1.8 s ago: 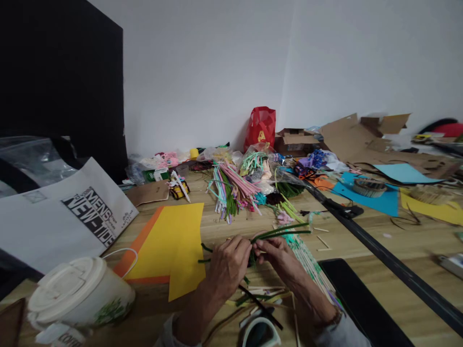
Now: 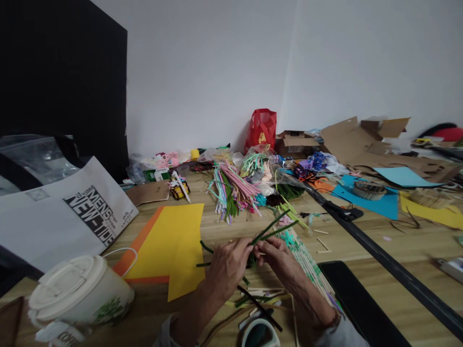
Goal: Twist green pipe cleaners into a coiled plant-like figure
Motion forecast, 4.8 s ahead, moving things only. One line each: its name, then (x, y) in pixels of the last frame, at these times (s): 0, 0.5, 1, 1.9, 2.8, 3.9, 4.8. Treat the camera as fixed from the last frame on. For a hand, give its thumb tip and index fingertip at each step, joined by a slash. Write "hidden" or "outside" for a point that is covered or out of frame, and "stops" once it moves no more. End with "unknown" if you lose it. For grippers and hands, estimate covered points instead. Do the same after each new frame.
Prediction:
left hand: (248, 249)/(253, 249) (251, 249)/(253, 260) (248, 251)/(251, 254) (251, 247)/(254, 252) (248, 249)/(250, 254) (249, 249)/(252, 255) (253, 250)/(256, 260)

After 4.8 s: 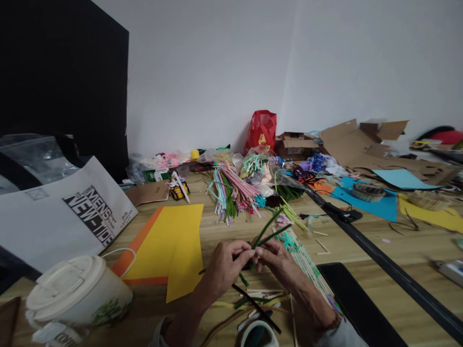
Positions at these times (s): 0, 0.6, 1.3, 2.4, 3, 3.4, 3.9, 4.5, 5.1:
twisted long green pipe cleaners: (254, 248) (252, 244) (252, 246) (243, 249) (251, 253) (250, 255) (247, 263) (253, 257) (271, 248)
left hand: (252, 251)/(255, 261) (247, 254)/(250, 249) (248, 250)/(252, 258) (239, 236)/(239, 231) (243, 240)/(244, 240) (242, 238)/(242, 241) (243, 257)/(248, 255) (247, 245)/(247, 247) (241, 238)/(241, 234)
right hand: (256, 251)/(252, 252) (255, 246)/(255, 256) (255, 248)/(254, 254) (254, 258)/(245, 268) (260, 263)/(259, 278) (254, 269)/(259, 281) (255, 271)/(246, 284) (254, 273)/(260, 284) (270, 250)/(272, 255)

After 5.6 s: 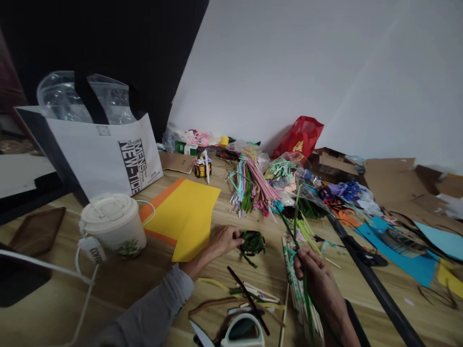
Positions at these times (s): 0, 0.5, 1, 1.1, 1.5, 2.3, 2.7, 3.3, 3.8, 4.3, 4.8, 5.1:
twisted long green pipe cleaners: (300, 256) (293, 264) (280, 281) (278, 280) (273, 276) (266, 273) (253, 281) (264, 274) stops
coiled green pipe cleaner figure: (252, 243) (244, 228) (243, 230) (243, 230) (247, 233) (253, 238) (257, 241) (255, 240) (257, 242) (257, 246) stops
left hand: (242, 242)/(238, 242) (239, 227)/(237, 228) (239, 232)/(239, 225) (239, 232)/(240, 225) (241, 234)/(244, 228) (246, 241)/(249, 237) (250, 243)/(252, 242) (248, 241)/(250, 238) (250, 242)/(251, 240) (250, 245)/(252, 236) (252, 243)/(256, 235) (252, 241)/(255, 237)
right hand: (299, 251)/(296, 257) (296, 268)/(293, 272) (286, 289)/(279, 282) (283, 289)/(275, 281) (276, 284)/(268, 272) (265, 269)/(261, 267) (254, 278)/(258, 273) (262, 273)/(263, 275) (263, 272)/(265, 275) (263, 266)/(264, 277) (260, 270)/(259, 273) (258, 275)/(255, 270)

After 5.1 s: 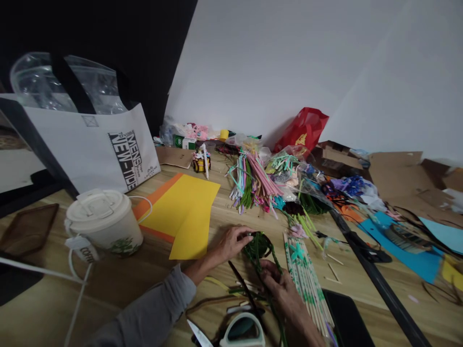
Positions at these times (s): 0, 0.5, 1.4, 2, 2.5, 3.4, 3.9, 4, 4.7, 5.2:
twisted long green pipe cleaners: (266, 272) (266, 272) (266, 271) (268, 268) (268, 266) (269, 270) (270, 269) (269, 268) stops
coiled green pipe cleaner figure: (258, 247) (258, 246) (256, 247) (257, 248) (261, 248) (262, 247) (269, 254) (268, 254) (264, 246) (268, 253)
left hand: (252, 238)/(255, 234) (252, 239)/(255, 236) (252, 238)/(251, 240) (251, 238)/(257, 234) (251, 247)/(260, 235) (253, 242)/(244, 233) (257, 251)/(254, 244) (256, 249)/(253, 243) (253, 241)/(248, 233) (260, 252)/(254, 240)
right hand: (259, 274)/(255, 268) (256, 275)/(253, 274) (260, 275)/(256, 260) (264, 268)/(260, 258) (266, 261)/(267, 266) (266, 267)/(270, 266) (270, 260)/(271, 265) (270, 260)/(268, 264) (267, 263)/(267, 267) (267, 259)/(272, 266)

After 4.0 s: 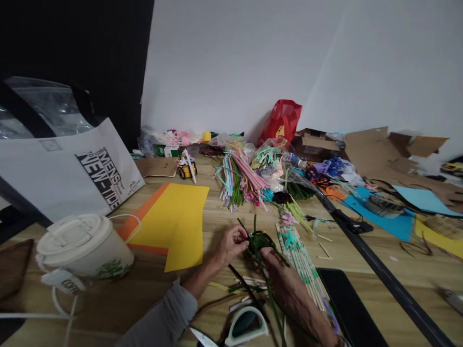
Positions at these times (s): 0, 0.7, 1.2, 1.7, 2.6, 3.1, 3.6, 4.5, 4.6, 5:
twisted long green pipe cleaners: (263, 260) (262, 255) (263, 257) (260, 258) (253, 253) (266, 259) (281, 251) (245, 236) (242, 235) (247, 238)
coiled green pipe cleaner figure: (261, 247) (256, 240) (261, 246) (260, 246) (246, 234) (261, 240) (268, 238) (250, 223) (247, 224) (252, 227)
left hand: (249, 244)/(246, 239) (246, 238)/(240, 231) (253, 246)/(247, 237) (252, 248)/(249, 237) (242, 234)/(240, 228) (253, 243)/(250, 234) (252, 237)/(249, 224) (253, 225)/(250, 212) (251, 224)/(247, 212) (255, 228)/(250, 216)
right hand: (263, 253)/(263, 256) (260, 256)/(262, 259) (261, 252)/(266, 258) (258, 254)/(264, 260) (271, 251)/(269, 242) (268, 247)/(263, 236) unknown

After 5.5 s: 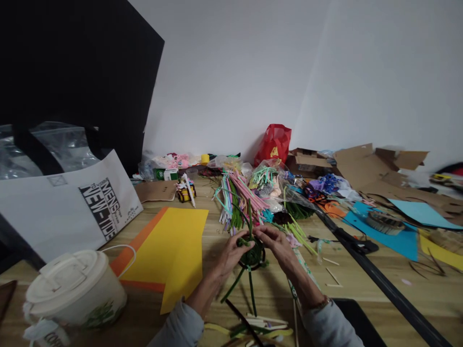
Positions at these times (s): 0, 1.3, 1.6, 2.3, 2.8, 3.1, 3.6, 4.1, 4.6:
twisted long green pipe cleaners: (249, 263) (253, 269) (251, 265) (253, 264) (253, 265) (256, 268) (252, 266) (253, 254) (253, 253)
coiled green pipe cleaner figure: (251, 252) (255, 259) (252, 255) (256, 258) (255, 259) (259, 263) (254, 256) (252, 252) (251, 251)
right hand: (257, 232)/(253, 233) (274, 239)/(264, 229) (275, 247)/(266, 236) (267, 252)/(256, 246) (268, 250)/(261, 248) (267, 249)/(258, 245) (272, 244)/(267, 248) (269, 250)/(263, 246) (268, 253)/(264, 252)

